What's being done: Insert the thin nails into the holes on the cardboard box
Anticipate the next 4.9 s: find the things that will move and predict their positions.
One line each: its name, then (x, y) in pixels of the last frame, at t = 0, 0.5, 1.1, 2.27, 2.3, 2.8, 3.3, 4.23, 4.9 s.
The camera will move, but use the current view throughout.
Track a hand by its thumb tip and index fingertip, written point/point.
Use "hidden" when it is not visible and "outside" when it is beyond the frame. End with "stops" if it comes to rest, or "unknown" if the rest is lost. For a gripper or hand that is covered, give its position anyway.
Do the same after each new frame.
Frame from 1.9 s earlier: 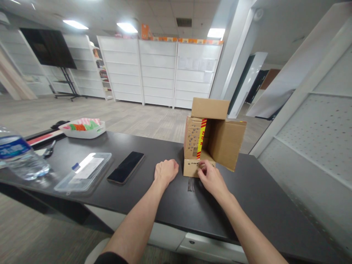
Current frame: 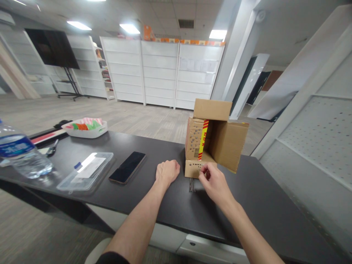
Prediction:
thin metal nail: (199, 171) (196, 187) stops
right hand: (202, 173)/(202, 174) (201, 193)/(200, 195) (201, 195)/(197, 196) (199, 193)/(196, 194) (199, 193)/(196, 194) (199, 193)/(195, 194) (204, 176)/(202, 174) (202, 167)/(202, 165) (202, 165)/(202, 165)

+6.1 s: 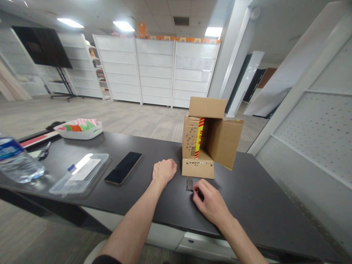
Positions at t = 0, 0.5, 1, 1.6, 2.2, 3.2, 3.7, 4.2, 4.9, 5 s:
right hand: (198, 192)/(195, 193) (198, 193)/(194, 194) (198, 193)/(194, 194) (197, 191)/(194, 193) (200, 179)/(197, 173) (200, 166)/(201, 164) (201, 165)/(202, 164) (200, 164)/(202, 164) (203, 164)/(202, 164) (203, 169)/(201, 169)

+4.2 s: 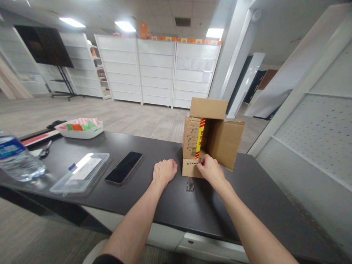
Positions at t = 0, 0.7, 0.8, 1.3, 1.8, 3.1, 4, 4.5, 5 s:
thin metal nail: (200, 162) (201, 162) (200, 167) (196, 186) stops
right hand: (200, 164)/(202, 165) (203, 165)/(203, 165) (203, 170)/(202, 169) (200, 192)/(198, 193) (200, 193)/(196, 195) (199, 192)/(194, 188) (205, 167)/(203, 164) stops

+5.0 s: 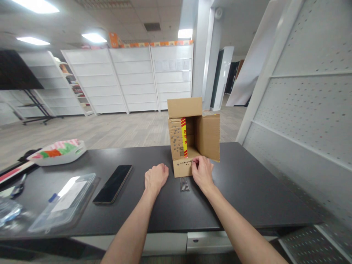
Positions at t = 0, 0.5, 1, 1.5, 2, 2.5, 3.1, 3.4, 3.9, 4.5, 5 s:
thin metal nail: (193, 161) (191, 161) (191, 160) (192, 160) (192, 160) (192, 160) (194, 161) (195, 161) (194, 162) (195, 162) (193, 172)
right hand: (196, 163)/(194, 162) (194, 163)/(193, 162) (193, 162)/(192, 161) (193, 161)/(191, 160) (196, 161)/(194, 158) (193, 161)/(189, 160) (200, 156)/(198, 156) (200, 156)/(199, 159) (200, 156)/(197, 161) (197, 158)/(197, 163) (194, 173)/(193, 175)

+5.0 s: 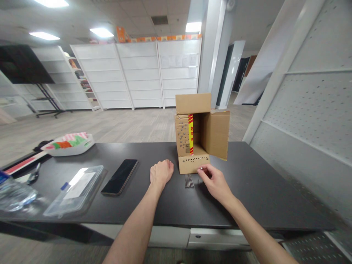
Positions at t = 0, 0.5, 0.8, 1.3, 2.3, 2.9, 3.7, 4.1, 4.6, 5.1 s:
thin metal nail: (199, 169) (196, 182) (194, 182) stops
right hand: (199, 171)/(198, 172) (200, 184)/(198, 185) (198, 189)/(197, 190) (199, 190)/(195, 190) (196, 187)/(194, 187) (198, 187)/(194, 187) (198, 187)/(194, 186) (200, 179)/(196, 174) (202, 164)/(202, 159) (200, 162)/(202, 159)

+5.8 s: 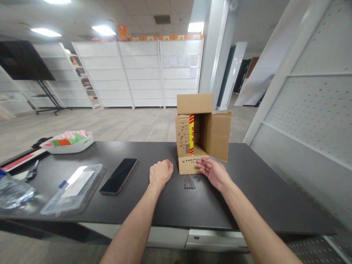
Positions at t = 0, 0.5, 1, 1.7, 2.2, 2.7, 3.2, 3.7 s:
thin metal nail: (200, 160) (201, 159) (200, 158) (200, 161) (197, 183) (194, 182) stops
right hand: (203, 160)/(202, 160) (203, 160)/(203, 157) (203, 158)/(202, 157) (202, 157)/(202, 156) (202, 186)/(201, 189) (201, 188)/(197, 189) stops

